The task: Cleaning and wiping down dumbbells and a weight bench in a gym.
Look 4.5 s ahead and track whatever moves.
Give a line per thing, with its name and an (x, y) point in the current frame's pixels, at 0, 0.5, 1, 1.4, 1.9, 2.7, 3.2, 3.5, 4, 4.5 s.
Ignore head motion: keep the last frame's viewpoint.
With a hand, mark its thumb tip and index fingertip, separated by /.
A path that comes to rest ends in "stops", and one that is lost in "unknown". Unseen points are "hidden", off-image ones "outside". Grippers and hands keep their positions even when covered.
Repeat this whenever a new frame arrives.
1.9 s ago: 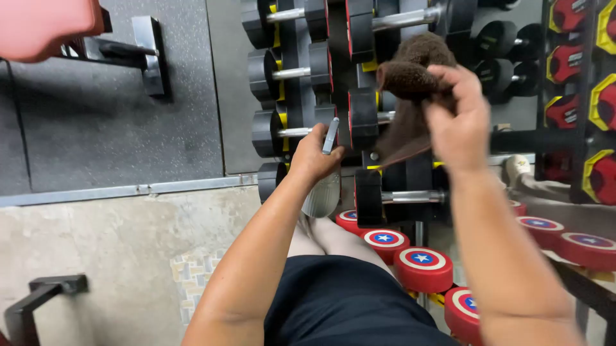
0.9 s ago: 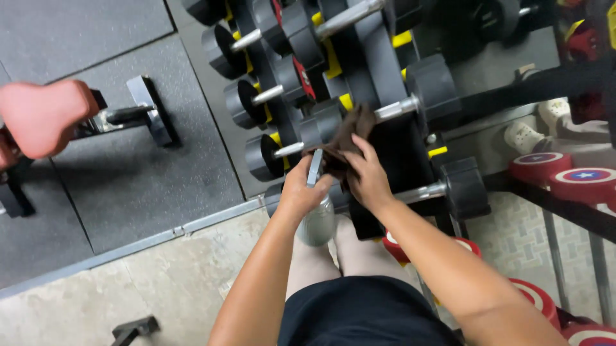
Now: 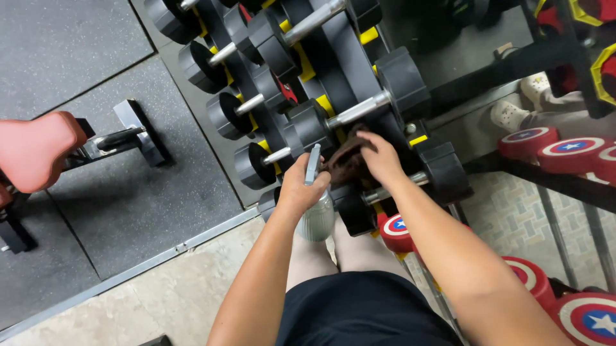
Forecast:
brown cleaning cloth: (346, 159) (342, 145) (449, 151) (433, 163) (352, 147) (317, 176) (320, 152) (332, 185) (321, 128) (322, 120)
gray translucent spray bottle: (316, 202) (325, 198) (383, 157) (388, 148) stops
left hand: (326, 174)/(319, 162) (332, 171)/(313, 155) (396, 141)/(385, 129) (381, 158)/(374, 144) (325, 153)/(331, 133) (280, 151)/(319, 155) (251, 144)/(265, 137) (251, 160)/(309, 174) (225, 129)/(231, 120) (219, 137)/(215, 122)
right hand: (365, 151)/(358, 134) (353, 146)/(343, 135) (466, 151)/(486, 119) (449, 164)/(460, 135) (390, 128)/(381, 109) (364, 135)/(326, 158) (381, 127)/(372, 123) (388, 122)/(370, 118) (416, 97)/(408, 84) (435, 60)/(439, 44)

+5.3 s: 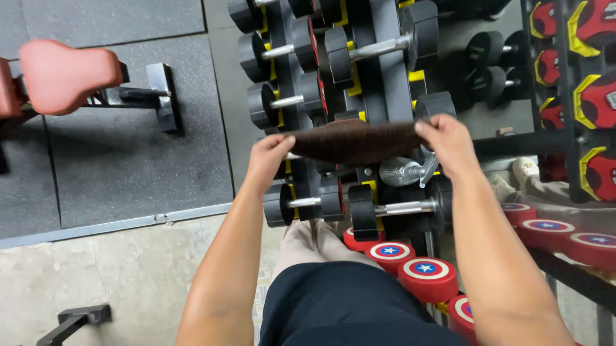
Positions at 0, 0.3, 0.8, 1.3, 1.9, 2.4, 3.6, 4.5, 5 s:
brown cleaning cloth: (356, 141) (355, 139) (351, 130) (416, 133) (495, 148) (479, 134) hidden (403, 114) (390, 121)
gray translucent spray bottle: (404, 171) (404, 171) (404, 171) (408, 171) (413, 171) (404, 178) (370, 183) (349, 189) (342, 181)
left hand: (293, 141)/(294, 145) (326, 165)/(311, 131) (351, 162)/(343, 134) (388, 141)/(397, 124) (414, 190)/(409, 155) (411, 173)/(407, 163) (405, 158)/(393, 149) (377, 164)/(366, 152) (371, 155)/(356, 143)
right hand: (417, 129)/(419, 129) (386, 132)/(397, 121) (363, 135)/(368, 131) (453, 130)/(410, 122) (547, 141)/(496, 131) (488, 142)/(486, 126) (376, 159)/(388, 147) (397, 138)/(404, 109) (385, 145)/(391, 119)

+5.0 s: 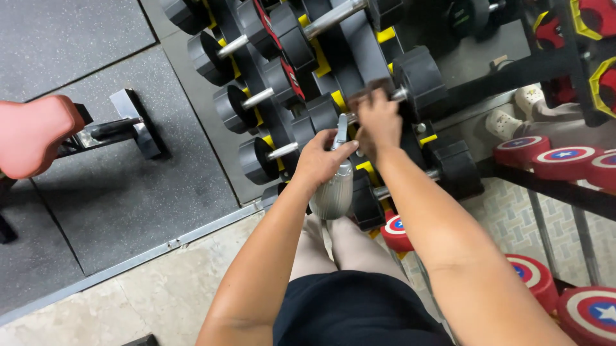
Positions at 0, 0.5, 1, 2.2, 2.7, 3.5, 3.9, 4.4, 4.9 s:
brown cleaning cloth: (370, 98) (368, 124) (410, 65) (440, 58) (410, 56) (344, 71) (298, 114) (329, 92) (359, 69)
gray translucent spray bottle: (333, 181) (332, 179) (370, 162) (393, 132) (409, 136) (330, 172) (312, 198) (300, 197) (316, 132)
left hand: (356, 145)/(338, 133) (361, 146)/(345, 129) (403, 128)/(382, 113) (430, 96)/(406, 86) (443, 105)/(414, 93) (335, 132)/(322, 126) (314, 162)/(303, 155) (298, 162)/(292, 152) (331, 102)/(314, 90)
right hand: (371, 125)/(371, 96) (370, 147)/(371, 121) (398, 90)/(394, 72) (448, 60)/(444, 58) (423, 58)/(420, 59) (350, 99)/(347, 67) (301, 115)/(295, 102) (326, 170)/(321, 164) (345, 99)/(345, 80)

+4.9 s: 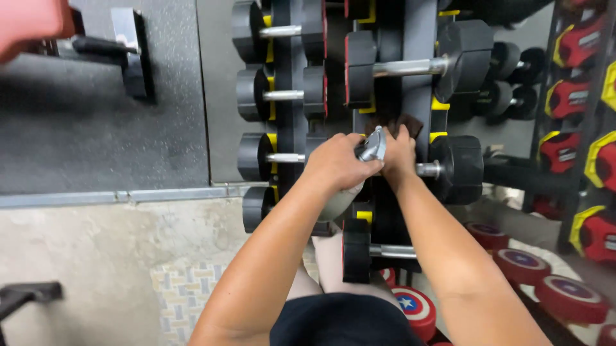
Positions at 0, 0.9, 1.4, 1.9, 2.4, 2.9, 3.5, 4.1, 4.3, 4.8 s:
brown cleaning cloth: (399, 126) (384, 138) (376, 144) (387, 169) (379, 184) (359, 230) (359, 280) (321, 255) (323, 232) (313, 190)
gray translucent spray bottle: (348, 185) (366, 168) (334, 185) (322, 218) (307, 247) (302, 266) (299, 324) (286, 315) (294, 281) (282, 266)
left hand: (380, 166)/(362, 140) (404, 155)/(381, 136) (372, 166)/(350, 151) (361, 204)/(342, 183) (348, 237)/(332, 211) (338, 259)/(326, 231) (330, 317)/(319, 284) (310, 303)/(298, 276) (312, 270)/(305, 246) (301, 250)/(291, 233)
right hand: (374, 147)/(381, 128) (399, 105)/(402, 99) (386, 159)/(383, 151) (377, 204)/(373, 186) (373, 200)/(382, 183) (339, 258)/(341, 239) (353, 302)/(349, 291) (316, 269)/(325, 256) (313, 254)/(322, 241) (310, 187)/(315, 185)

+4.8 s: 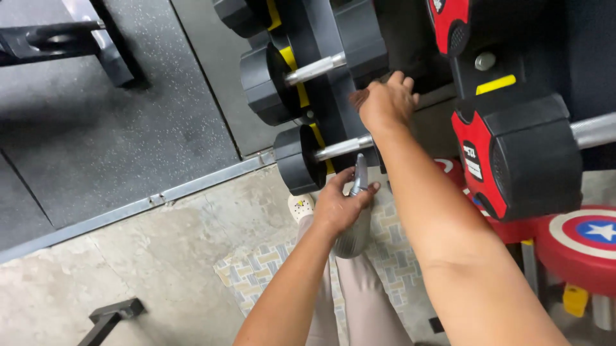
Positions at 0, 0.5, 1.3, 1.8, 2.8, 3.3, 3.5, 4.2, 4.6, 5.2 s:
brown cleaning cloth: (366, 96) (376, 128) (403, 202) (397, 165) (421, 153) (337, 100) (323, 138) (343, 176) (355, 161) (343, 126)
gray translucent spray bottle: (353, 219) (346, 212) (358, 227) (350, 220) (324, 234) (321, 243) (316, 247) (325, 236) (351, 213) (346, 215)
left hand: (377, 187)/(352, 170) (373, 176)/(351, 159) (391, 205)/(371, 180) (391, 207)/(373, 180) (353, 206)/(337, 186) (339, 208)/(324, 193) (331, 212)/(316, 197) (338, 209)/(323, 191) (367, 185)/(351, 180) (363, 187)/(346, 176)
right hand: (360, 93)/(367, 87) (377, 153)/(372, 135) (405, 200)/(416, 190) (411, 146)/(400, 142) (423, 159)/(431, 155) (344, 128)/(337, 108) (334, 162)/(321, 149) (344, 196)/(339, 180) (365, 187)/(371, 170) (344, 146)/(341, 130)

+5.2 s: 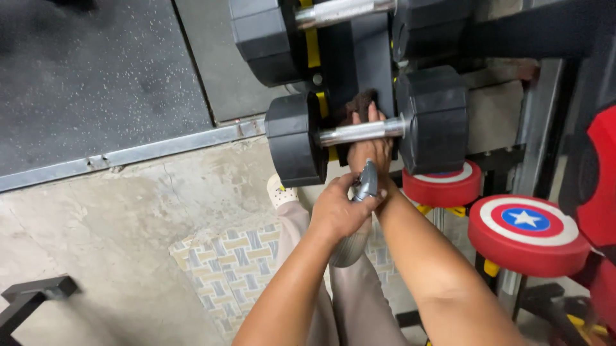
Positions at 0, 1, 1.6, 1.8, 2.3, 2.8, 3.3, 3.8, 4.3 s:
brown cleaning cloth: (358, 108) (384, 123) outside (351, 2) (350, 92) (252, 116) (327, 187) (308, 114) (310, 139)
gray translucent spray bottle: (353, 227) (323, 244) (325, 203) (321, 211) (292, 288) (272, 294) (290, 336) (194, 298) (94, 269)
left hand: (383, 196)/(357, 175) (350, 195)/(328, 176) (358, 163)/(337, 137) (349, 172)/(327, 144) (305, 233)/(290, 206) (274, 240)/(262, 223) (296, 279)/(277, 248) (236, 245)/(221, 203) (177, 235)/(179, 188)
right hand: (356, 134)/(356, 113) (382, 166)/(392, 137) (345, 31)/outside (356, 57)/(363, 53) (359, 134)/(366, 115) (264, 143)/(253, 125) (346, 201)/(343, 186) (261, 147)/(284, 96) (294, 184)/(299, 148)

